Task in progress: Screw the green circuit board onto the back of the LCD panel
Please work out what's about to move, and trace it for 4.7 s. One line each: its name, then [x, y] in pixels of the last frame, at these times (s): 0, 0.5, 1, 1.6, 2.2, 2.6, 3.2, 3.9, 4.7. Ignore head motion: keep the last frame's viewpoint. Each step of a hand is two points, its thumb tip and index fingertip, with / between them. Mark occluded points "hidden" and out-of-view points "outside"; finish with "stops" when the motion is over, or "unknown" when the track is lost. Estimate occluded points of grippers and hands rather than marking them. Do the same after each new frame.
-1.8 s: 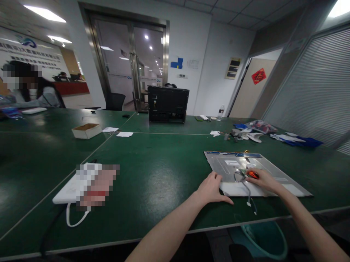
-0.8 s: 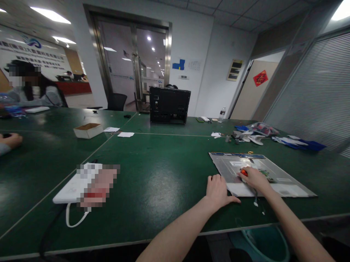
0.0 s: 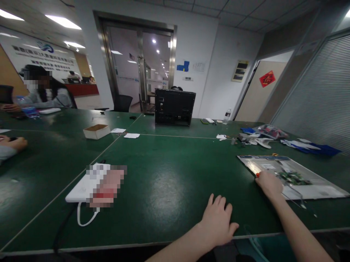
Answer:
silver LCD panel: [290, 175] [289, 170] [260, 172] [213, 176] [200, 179] [201, 185] [178, 184] [175, 184] [175, 180]
orange-handled screwdriver: [258, 175] [270, 176] [234, 183] [175, 195] [199, 194] [250, 193] [227, 197] [225, 203] [216, 180]
left hand: [244, 230]/[234, 209] [212, 238]/[215, 220] [187, 224]/[191, 213] [177, 224]/[176, 198] [172, 238]/[172, 196] [170, 228]/[172, 197] [149, 217]/[136, 198] [152, 208]/[148, 186] [158, 184]/[163, 172]
right hand: [258, 179]/[261, 180] [266, 178]/[271, 184] [232, 185]/[236, 189] [177, 192]/[178, 188] [194, 190]/[194, 182] [243, 186]/[250, 190] [221, 191]/[225, 190] [220, 196]/[222, 194] [216, 166]/[203, 170]

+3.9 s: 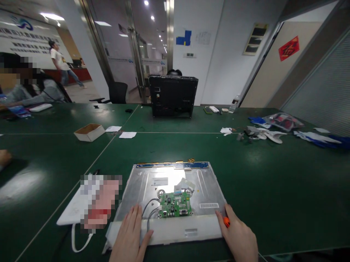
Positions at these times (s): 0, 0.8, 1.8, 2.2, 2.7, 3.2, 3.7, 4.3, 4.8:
green circuit board: [175, 205] [175, 205] [174, 204] [171, 204] [170, 203] [169, 204] [167, 207] stops
orange-handled screwdriver: [226, 222] [218, 202] [196, 191] [180, 181] [168, 180] [167, 192] hidden hidden hidden
left hand: [147, 231]/[142, 209] [153, 203]/[158, 188] [156, 200]/[158, 201] [155, 199]/[158, 201] [156, 203]/[159, 199] [154, 201]/[156, 201] [147, 198]/[152, 199] [153, 187]/[157, 188] [154, 187]/[157, 187]
right hand: [221, 215]/[224, 208] [218, 185]/[203, 186] [194, 191]/[193, 192] [179, 182]/[178, 184] [167, 183]/[165, 180] [164, 195]/[163, 192] [153, 200]/[155, 202] [157, 194]/[154, 193] [169, 183]/[166, 183]

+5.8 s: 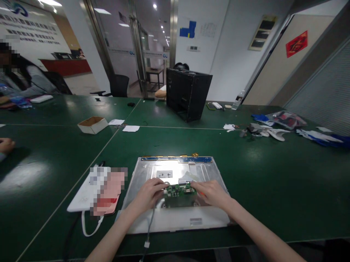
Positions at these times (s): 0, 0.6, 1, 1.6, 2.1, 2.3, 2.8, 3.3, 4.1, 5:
green circuit board: [179, 190] [179, 184] [181, 194] [181, 194] [181, 195] [180, 194] [180, 194] [183, 191] [187, 188] [187, 188]
orange-handled screwdriver: [200, 193] [201, 188] [201, 192] [203, 197] [208, 200] [241, 200] [223, 205] [220, 204] [204, 170] [202, 172]
left hand: [163, 191]/[170, 188] [164, 186]/[168, 186] [163, 190]/[168, 189] [166, 204]/[169, 186] [166, 204]/[169, 186] [166, 202]/[168, 185] [162, 200]/[165, 189] [166, 195]/[168, 186] [172, 170]/[171, 169] [177, 170]/[179, 172]
right hand: [198, 191]/[191, 186] [196, 187]/[192, 186] [202, 194]/[193, 190] [195, 200]/[192, 186] [201, 200]/[194, 192] [223, 193]/[216, 182] [221, 189]/[215, 196] [218, 190]/[214, 196] [203, 159]/[202, 164] [203, 161]/[201, 167]

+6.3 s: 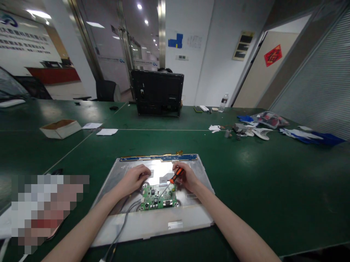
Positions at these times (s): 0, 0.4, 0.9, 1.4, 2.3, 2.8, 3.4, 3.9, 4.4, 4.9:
orange-handled screwdriver: [175, 176] [174, 176] [176, 170] [169, 166] [167, 169] [168, 168] [168, 169] [159, 156] [142, 159] [141, 163]
small screw: hidden hidden [145, 174] [143, 185] stops
left hand: [148, 175]/[150, 176] [143, 177]/[148, 175] [142, 176]/[145, 175] [142, 187]/[144, 184] [145, 187]/[146, 186] stops
right hand: [177, 163]/[175, 169] [177, 163]/[175, 170] [180, 157]/[179, 166] [165, 165]/[170, 164] [166, 165]/[170, 167] [167, 165]/[171, 166] [168, 164]/[171, 166] [155, 154]/[166, 148] [132, 166]/[140, 161] [133, 175]/[136, 164]

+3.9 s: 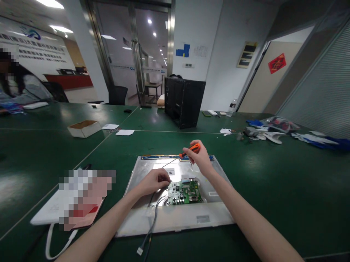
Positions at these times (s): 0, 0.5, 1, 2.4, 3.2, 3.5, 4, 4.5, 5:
orange-handled screwdriver: [188, 152] [179, 152] [176, 156] [172, 160] [172, 160] [173, 161] [172, 165] stops
right hand: [185, 149]/[192, 145] [170, 158]/[177, 153] [170, 166]/[172, 157] [169, 168]/[166, 159] [167, 166]/[169, 158] [174, 165]/[170, 160] [171, 171]/[167, 166] [172, 171]/[168, 166] [173, 169]/[171, 164]

